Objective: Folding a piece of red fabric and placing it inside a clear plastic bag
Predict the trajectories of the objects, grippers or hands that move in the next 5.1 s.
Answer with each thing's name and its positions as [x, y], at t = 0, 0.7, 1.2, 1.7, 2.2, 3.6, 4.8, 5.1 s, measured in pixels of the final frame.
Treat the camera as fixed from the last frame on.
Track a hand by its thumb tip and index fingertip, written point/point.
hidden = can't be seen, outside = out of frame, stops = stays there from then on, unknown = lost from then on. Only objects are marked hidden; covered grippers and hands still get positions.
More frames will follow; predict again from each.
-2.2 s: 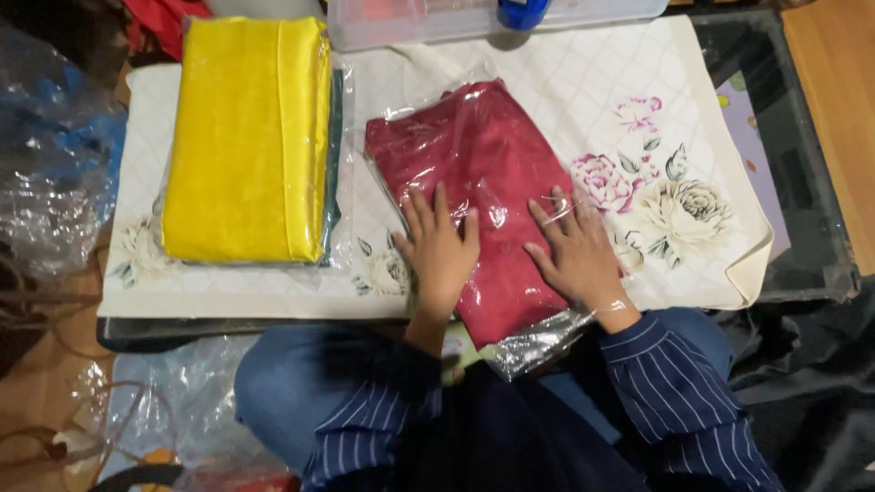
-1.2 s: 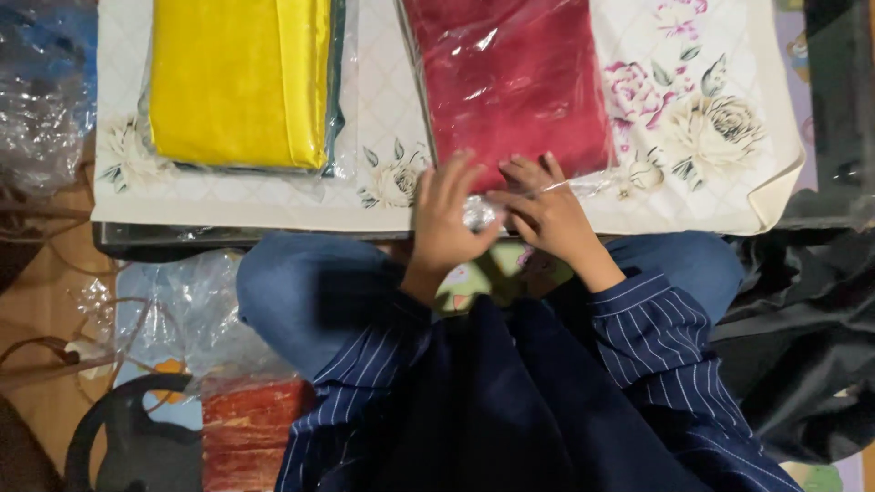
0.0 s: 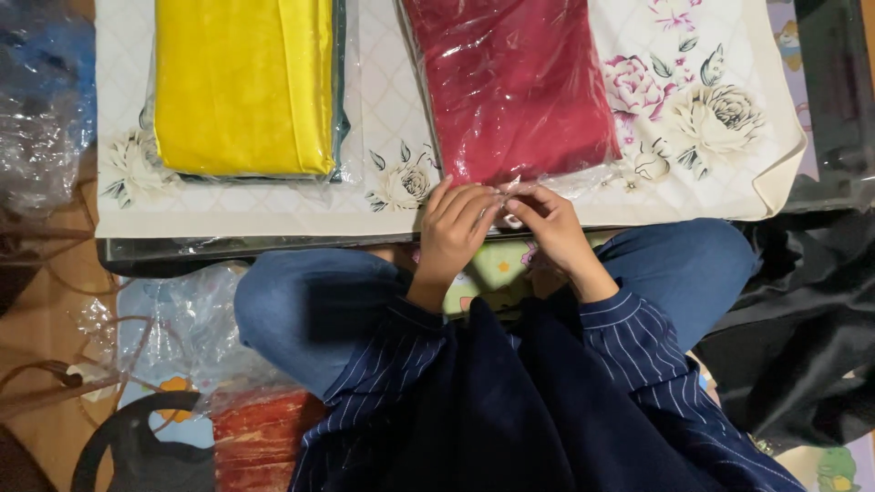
red fabric in clear plastic bag: [509, 59] [515, 60] [514, 64] [519, 61] [522, 67] [515, 77] stops
left hand: [499, 205]/[498, 196] [497, 201]/[495, 196] [494, 201]/[489, 202] [504, 186]/[496, 196] [488, 178]/[475, 194] [482, 191]/[477, 174] [489, 199]/[491, 195] [511, 225]/[505, 228]
right hand: [507, 204]/[504, 190] [497, 205]/[494, 201] [490, 217]/[494, 209] [478, 203]/[484, 197] [479, 205]/[484, 211] [515, 195]/[520, 198] [506, 194]/[499, 200] [513, 186]/[512, 195]

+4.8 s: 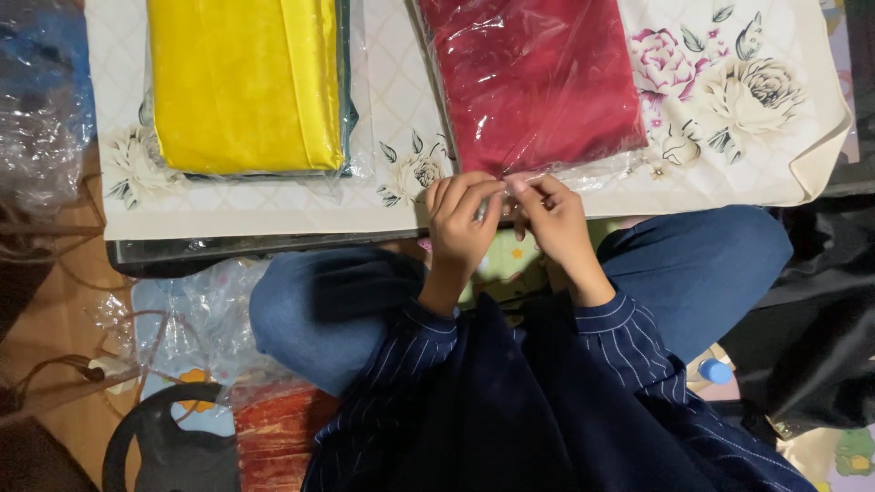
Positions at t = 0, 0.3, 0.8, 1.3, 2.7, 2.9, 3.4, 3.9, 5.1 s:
red fabric in clear plastic bag: [529, 49] [531, 49] [537, 72] stops
left hand: [501, 188]/[503, 185] [526, 218]/[519, 220] [509, 196]/[517, 168] [508, 200]/[515, 181] [501, 188]/[500, 171] [497, 190]/[500, 174] [516, 198]/[502, 168] [522, 199]/[497, 164] [538, 210]/[539, 206]
right hand: [518, 181]/[511, 187] [525, 172]/[523, 180] [550, 177]/[548, 179] [553, 178]/[548, 180] [532, 205]/[536, 204] [534, 216]/[543, 216] [540, 217]/[541, 215] [543, 222]/[543, 211] [568, 186]/[572, 173]

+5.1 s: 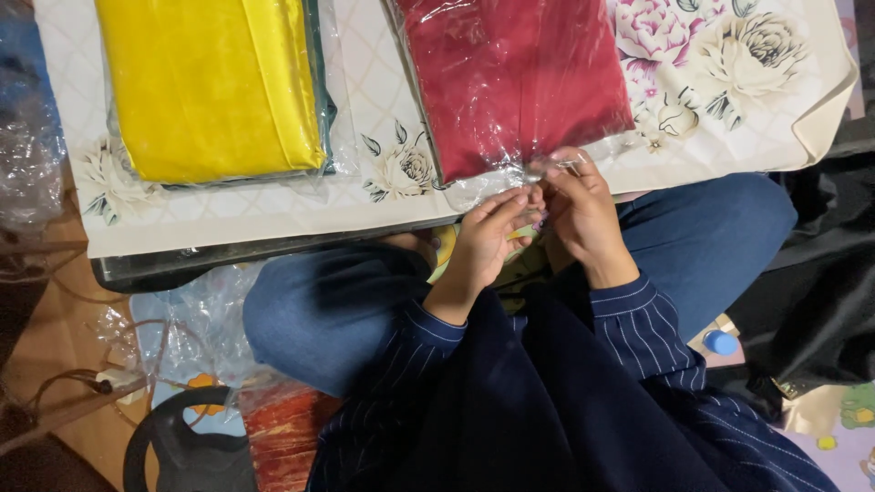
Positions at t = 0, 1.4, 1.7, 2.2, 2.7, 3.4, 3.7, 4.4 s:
left hand: [523, 196]/[526, 192] [513, 160]/[527, 156] [511, 158]/[522, 157] [504, 165]/[510, 149] [513, 186]/[537, 189] [549, 202]/[532, 157] [539, 198]/[541, 167] [536, 193]/[546, 171]
right hand: [553, 169]/[556, 154] [536, 175]/[535, 171] [533, 177]/[534, 174] [543, 175]/[544, 168] [554, 176]/[552, 166] [566, 171]/[557, 163] [558, 176]/[553, 167] [548, 180]/[559, 163]

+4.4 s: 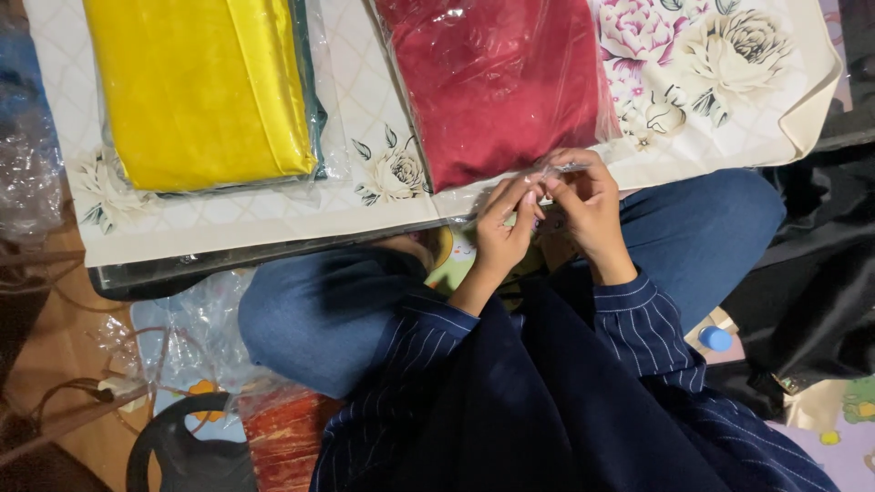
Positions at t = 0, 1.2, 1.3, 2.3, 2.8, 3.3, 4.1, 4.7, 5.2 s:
red fabric in clear plastic bag: [492, 57] [496, 59] [496, 60] [499, 60] [502, 59] [505, 60] [513, 61] [505, 63] [499, 67]
left hand: [531, 192]/[541, 170] [535, 191]/[539, 181] [533, 190]/[537, 182] [518, 192]/[523, 174] [530, 201]/[526, 165] [510, 178]/[519, 155] [506, 221]/[525, 212] [517, 228]/[525, 227] [519, 230]/[525, 227]
right hand: [544, 179]/[554, 161] [549, 193]/[541, 201] [556, 178]/[541, 168] [548, 173]/[543, 187] [547, 174]/[562, 192] [541, 191]/[552, 207] [572, 213]/[570, 187] [550, 205]/[542, 195] [546, 222]/[539, 219]

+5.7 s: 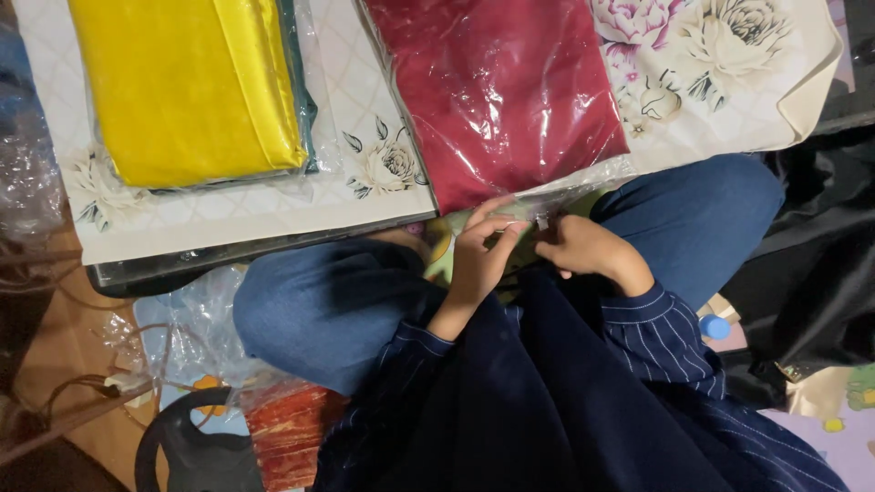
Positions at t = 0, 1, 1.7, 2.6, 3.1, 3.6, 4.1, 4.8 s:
red fabric in clear plastic bag: [492, 77] [491, 76] [482, 79] [471, 73] [476, 73] [475, 74] [480, 73] [472, 73]
left hand: [523, 224]/[527, 219] [531, 271]/[544, 267] [607, 231]/[586, 182] [575, 181]/[582, 177] [559, 178]/[583, 178] [558, 169]/[577, 169] [563, 161]/[577, 164] [587, 192]/[607, 148]
right hand: [535, 250]/[563, 278] [585, 171]/[586, 189] [630, 166]/[622, 159] [634, 168]/[627, 159] [618, 177]/[620, 172] [613, 175]/[610, 177] [611, 180]/[616, 168] [614, 173]/[612, 175]

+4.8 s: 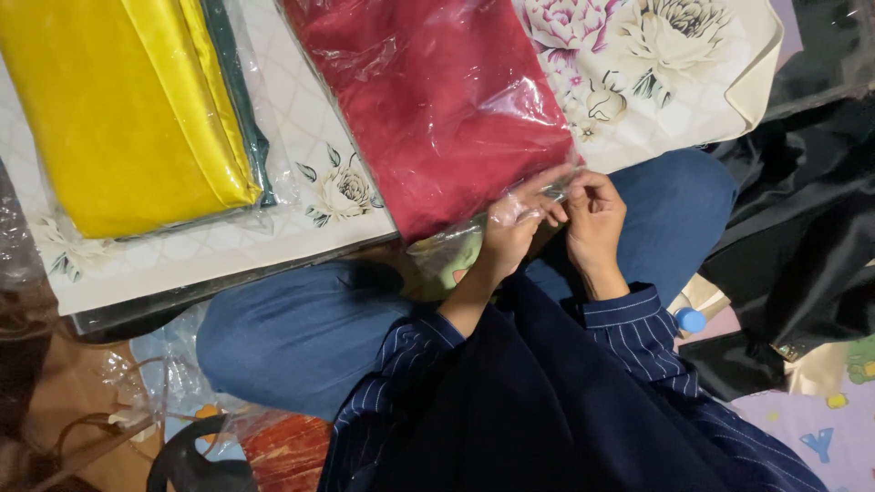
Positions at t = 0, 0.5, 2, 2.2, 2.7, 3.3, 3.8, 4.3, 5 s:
red fabric in clear plastic bag: [424, 98] [424, 98] [417, 88] [424, 85] [427, 86] [442, 82] [441, 87] stops
left hand: [547, 208]/[562, 163] [567, 158]/[578, 155] [531, 181]/[545, 159] [510, 237]/[515, 199] [511, 208]/[517, 201] [517, 220]/[520, 206] [491, 209]/[513, 208] [499, 211]/[501, 198] [506, 210]/[505, 204]
right hand: [575, 185]/[575, 187] [565, 188]/[567, 189] [580, 195]/[561, 190] [592, 212]/[551, 186] [580, 186]/[571, 189] [566, 217]/[552, 182] [573, 214]/[552, 198] [525, 222]/[523, 204] [528, 216]/[520, 206]

